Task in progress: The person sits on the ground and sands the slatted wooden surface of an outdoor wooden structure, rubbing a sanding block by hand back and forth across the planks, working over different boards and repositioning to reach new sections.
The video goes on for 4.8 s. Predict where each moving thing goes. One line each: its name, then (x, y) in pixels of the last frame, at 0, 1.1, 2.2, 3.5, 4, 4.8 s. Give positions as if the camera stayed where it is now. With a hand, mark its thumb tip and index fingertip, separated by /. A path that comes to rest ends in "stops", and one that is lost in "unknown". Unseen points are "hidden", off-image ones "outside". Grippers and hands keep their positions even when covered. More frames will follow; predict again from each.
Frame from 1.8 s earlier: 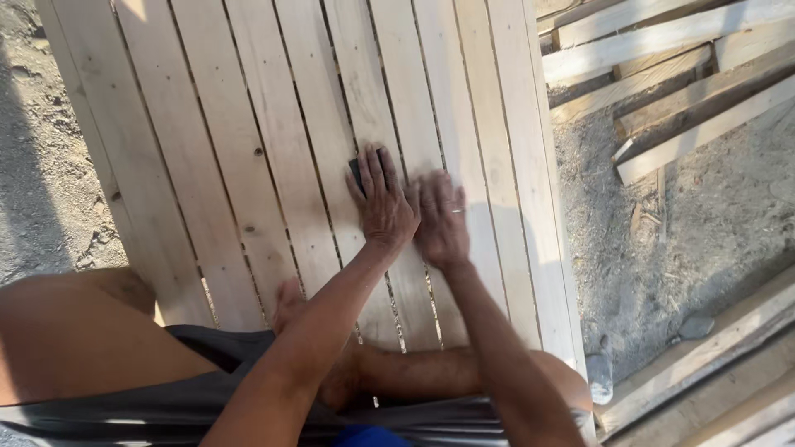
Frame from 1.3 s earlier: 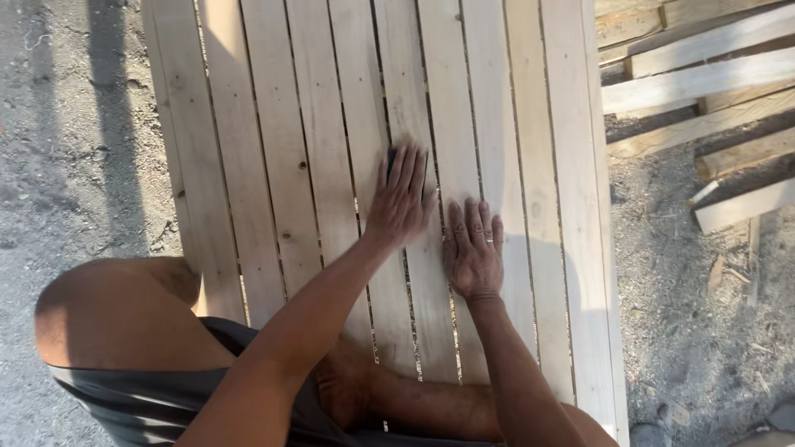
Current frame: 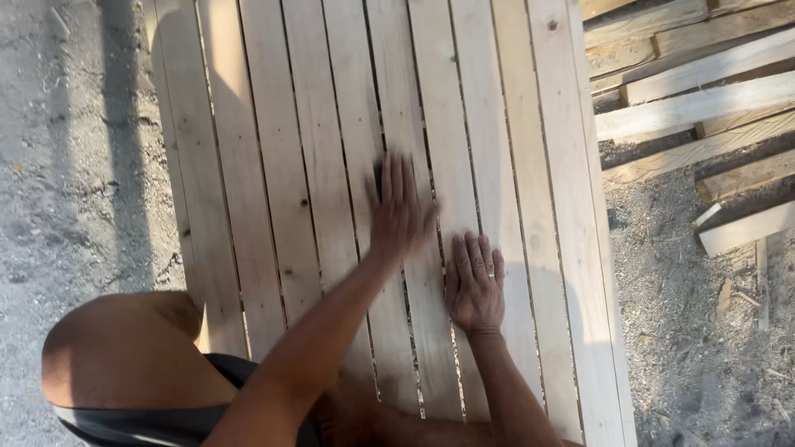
black sanding block: (391, 178) (393, 196) (402, 134) (442, 169) (447, 169) (449, 207)
left hand: (443, 196)/(405, 153) (440, 227)/(408, 179) (447, 158)/(412, 120) (477, 200)/(458, 154) (485, 200)/(466, 154) (484, 234)/(468, 187)
right hand: (452, 264)/(460, 236) (452, 265)/(460, 237) (456, 269)/(462, 238) (456, 271)/(464, 241) (461, 267)/(486, 242) (459, 267)/(485, 240)

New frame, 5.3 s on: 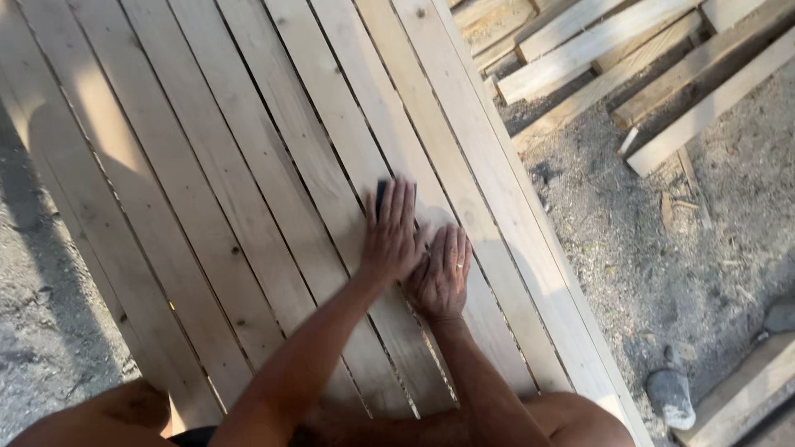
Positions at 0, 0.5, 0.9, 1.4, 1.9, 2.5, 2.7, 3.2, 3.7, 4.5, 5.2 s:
black sanding block: (394, 200) (327, 234) (323, 269) (322, 276) (330, 287) (342, 280) (309, 215) (322, 234) (367, 275) (336, 284) (303, 276)
left hand: (430, 223)/(408, 183) (370, 245)/(331, 212) (363, 273)/(325, 244) (367, 282)/(329, 251) (378, 293)/(334, 259) (390, 305)/(354, 263) (356, 247)/(322, 200) (377, 260)/(339, 221) (355, 287)/(365, 246) (338, 329)/(294, 240) (267, 320)/(209, 240)
right hand: (427, 254)/(445, 228) (424, 252)/(443, 226) (398, 262)/(403, 227) (376, 258)/(379, 225) (377, 255)/(378, 225) (381, 254)/(378, 226) (381, 252)/(378, 225) (370, 254)/(380, 222) (361, 298)/(389, 256) (332, 280)/(350, 267) (294, 274)/(315, 259)

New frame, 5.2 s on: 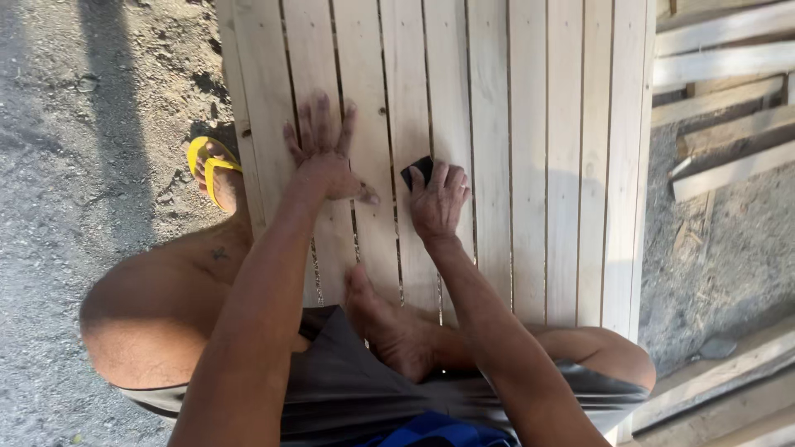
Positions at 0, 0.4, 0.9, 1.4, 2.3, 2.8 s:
black sanding block: (420, 176) (416, 202) (423, 215) (400, 219) (394, 197) (395, 183)
right hand: (413, 171)/(438, 165) (415, 181)/(422, 177) (426, 191)/(434, 184) (399, 196)/(405, 192) (395, 170)/(396, 160) (397, 167)/(400, 163)

